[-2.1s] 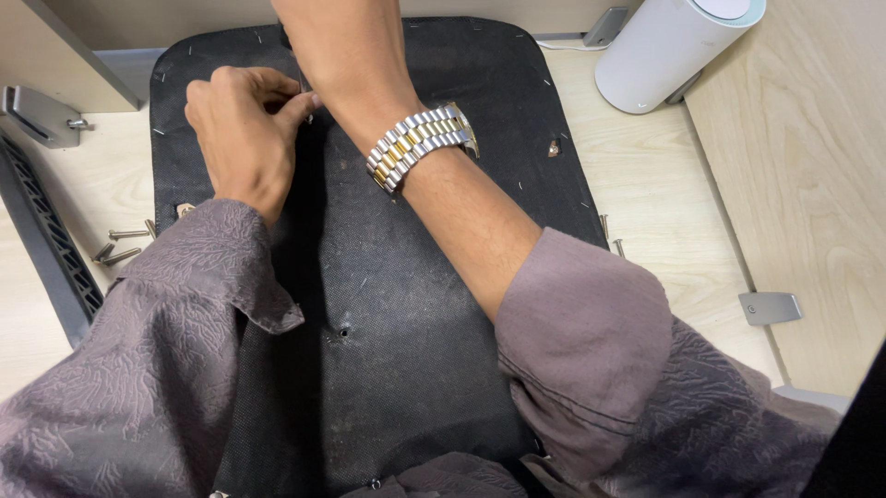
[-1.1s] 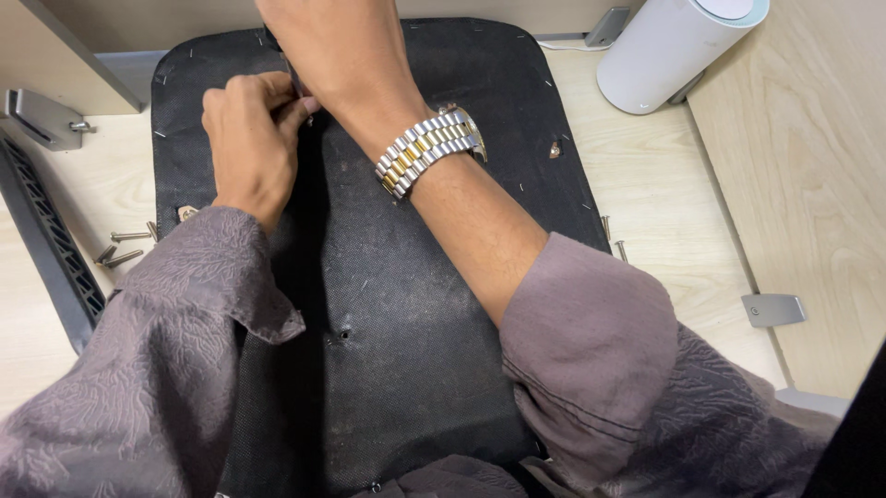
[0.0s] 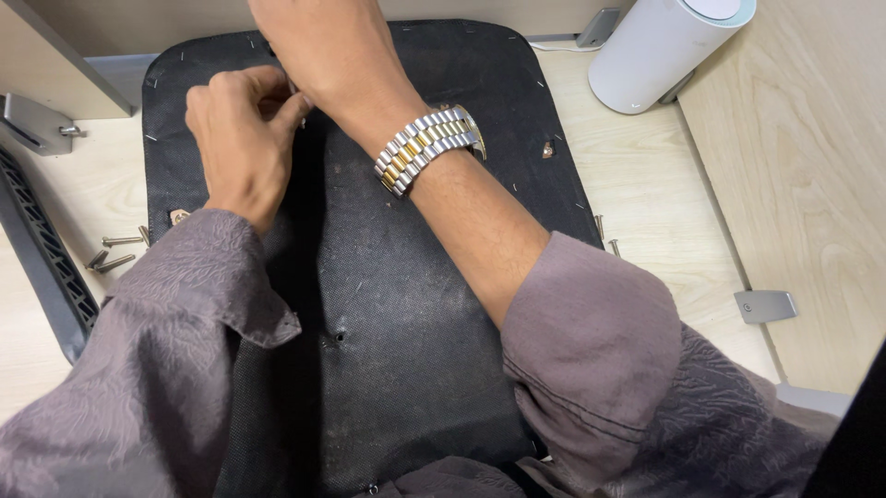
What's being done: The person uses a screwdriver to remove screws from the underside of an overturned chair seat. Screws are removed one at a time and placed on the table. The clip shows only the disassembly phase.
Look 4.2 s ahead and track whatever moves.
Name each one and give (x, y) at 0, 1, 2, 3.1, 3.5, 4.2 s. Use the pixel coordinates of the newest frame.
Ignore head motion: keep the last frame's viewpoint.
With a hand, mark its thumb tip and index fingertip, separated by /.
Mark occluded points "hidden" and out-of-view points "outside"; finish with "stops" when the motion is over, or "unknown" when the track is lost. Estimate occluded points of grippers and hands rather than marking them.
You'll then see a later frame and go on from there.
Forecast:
left hand: (304, 95)/(293, 78) (297, 88)/(285, 66) (292, 110)/(283, 86) (298, 111)/(286, 87) (287, 102)/(285, 80) (296, 103)/(291, 82)
right hand: (273, 4)/(291, 42) (280, 10)/(295, 34) outside outside outside outside

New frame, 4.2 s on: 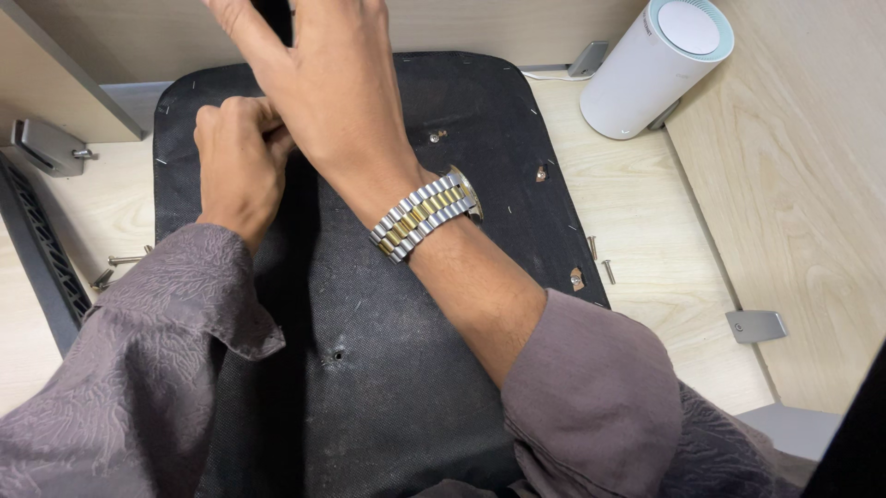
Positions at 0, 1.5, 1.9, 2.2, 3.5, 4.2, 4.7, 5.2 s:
black-handled screwdriver: (278, 22) (299, 28) (297, 19) (273, 19) (308, 25) (305, 25) (306, 29) (290, 72)
right hand: (228, 5)/(267, 21) outside/(276, 23) outside/(285, 34) outside/(258, 32) outside/(295, 50) (270, 4)/(302, 57) (266, 5)/(305, 52) (280, 3)/(305, 55)

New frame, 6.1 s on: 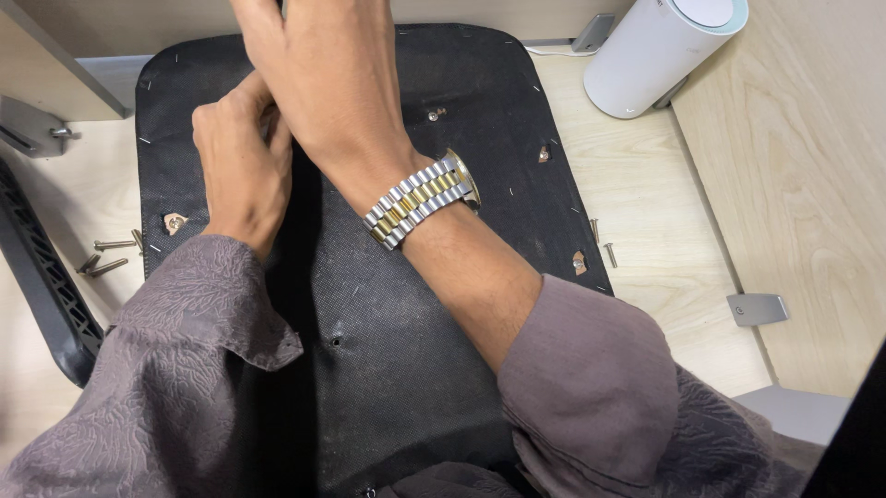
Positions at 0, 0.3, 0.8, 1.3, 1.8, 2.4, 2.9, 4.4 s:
right hand: outside/(273, 42) outside/(277, 45) outside/(268, 21) outside/(265, 16) outside/(269, 29) outside/(275, 35) outside/(268, 43) outside/(270, 49)

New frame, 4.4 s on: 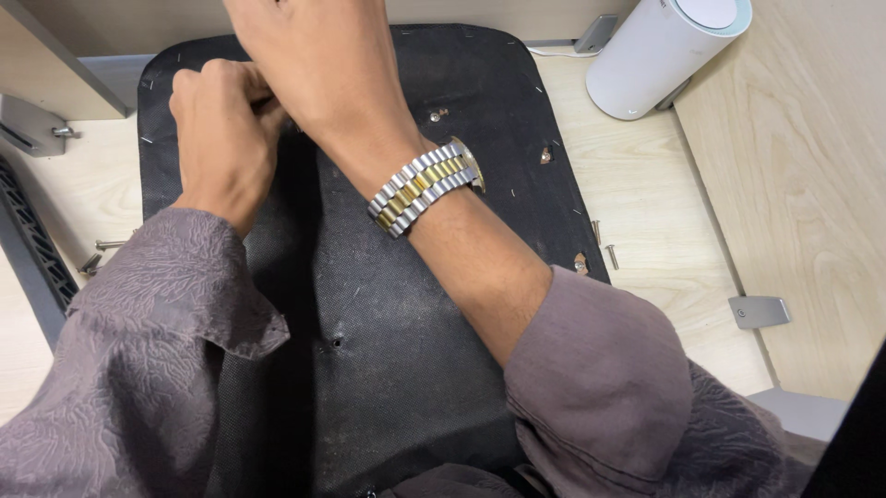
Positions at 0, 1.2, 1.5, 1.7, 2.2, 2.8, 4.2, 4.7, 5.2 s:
black-handled screwdriver: hidden (291, 12) (286, 18) (282, 16) (267, 12) (254, 24) (284, 22) (279, 35) (292, 29)
left hand: (289, 104)/(284, 82) (294, 114)/(286, 88) (291, 115)/(288, 89) (293, 118)/(287, 92) (281, 100)/(268, 97) (262, 115)/(255, 88) (276, 122)/(279, 97) (277, 115)/(269, 105) (291, 126)/(288, 101)
right hand: outside/(271, 45) outside/(277, 49) outside/(279, 55) outside/(277, 45) outside/(255, 37) (199, 5)/(250, 45) (239, 2)/(283, 68) (229, 4)/(278, 28) outside/(282, 25)

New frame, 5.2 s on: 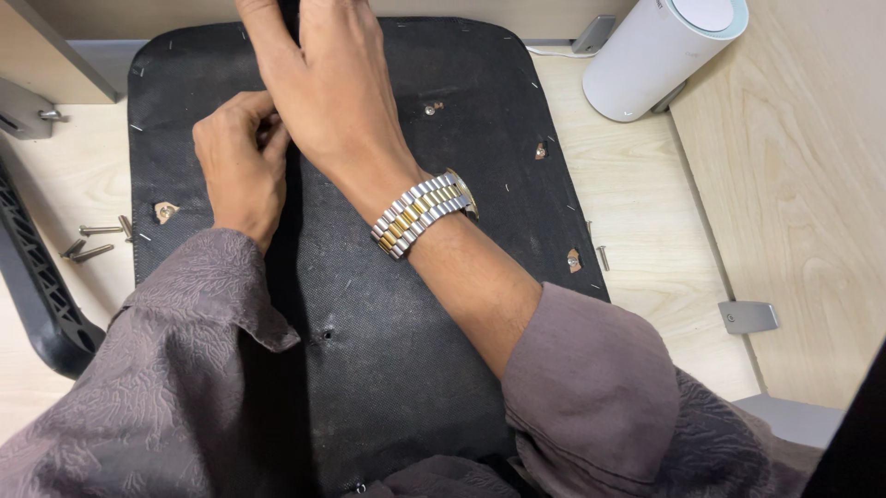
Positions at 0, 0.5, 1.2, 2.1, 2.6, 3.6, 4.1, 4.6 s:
black-handled screwdriver: (291, 21) (302, 8) (298, 11) (298, 54) (288, 78) (287, 24) outside (300, 13)
left hand: (288, 119)/(285, 93) (292, 105)/(274, 102) (296, 108)/(277, 105) (298, 103)/(284, 87) (297, 103)/(278, 84) (299, 98)/(284, 90) (295, 112)/(293, 87) (298, 111)/(291, 95)
right hand: outside/(280, 16) outside/(301, 17) outside/(306, 39) outside/(305, 49) outside/(291, 49) (273, 10)/(300, 55) outside (263, 5)/outside

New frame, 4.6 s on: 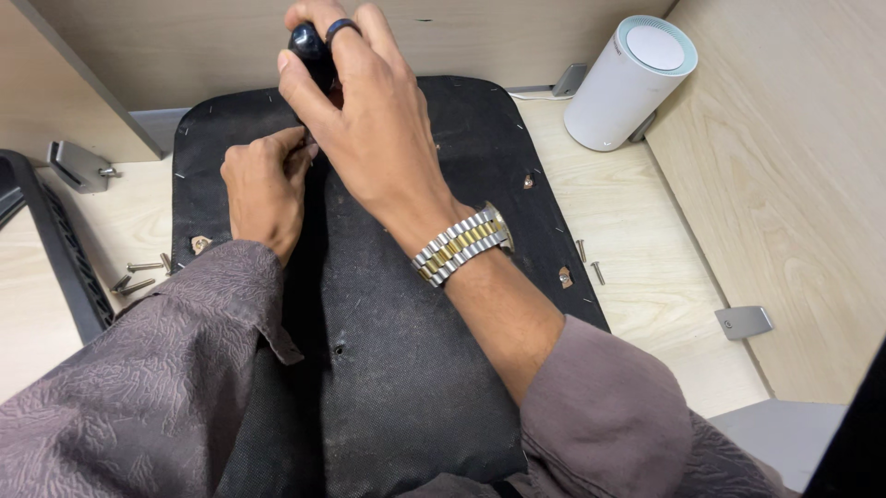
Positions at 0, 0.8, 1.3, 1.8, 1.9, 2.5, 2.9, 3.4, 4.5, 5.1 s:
black-handled screwdriver: (312, 62) (299, 47) (276, 42) (290, 41) (300, 42) (315, 63) (314, 76) (312, 78) (297, 72) (306, 76)
right hand: (282, 58)/(298, 29) (269, 18)/(302, 33) (234, 36)/(280, 22) (248, 33)/(282, 24) (254, 24)/(290, 17) (282, 11)/(319, 38) (296, 6)/(329, 46) (288, 11)/(338, 34) (279, 14)/(321, 27) (287, 18)/(332, 36)

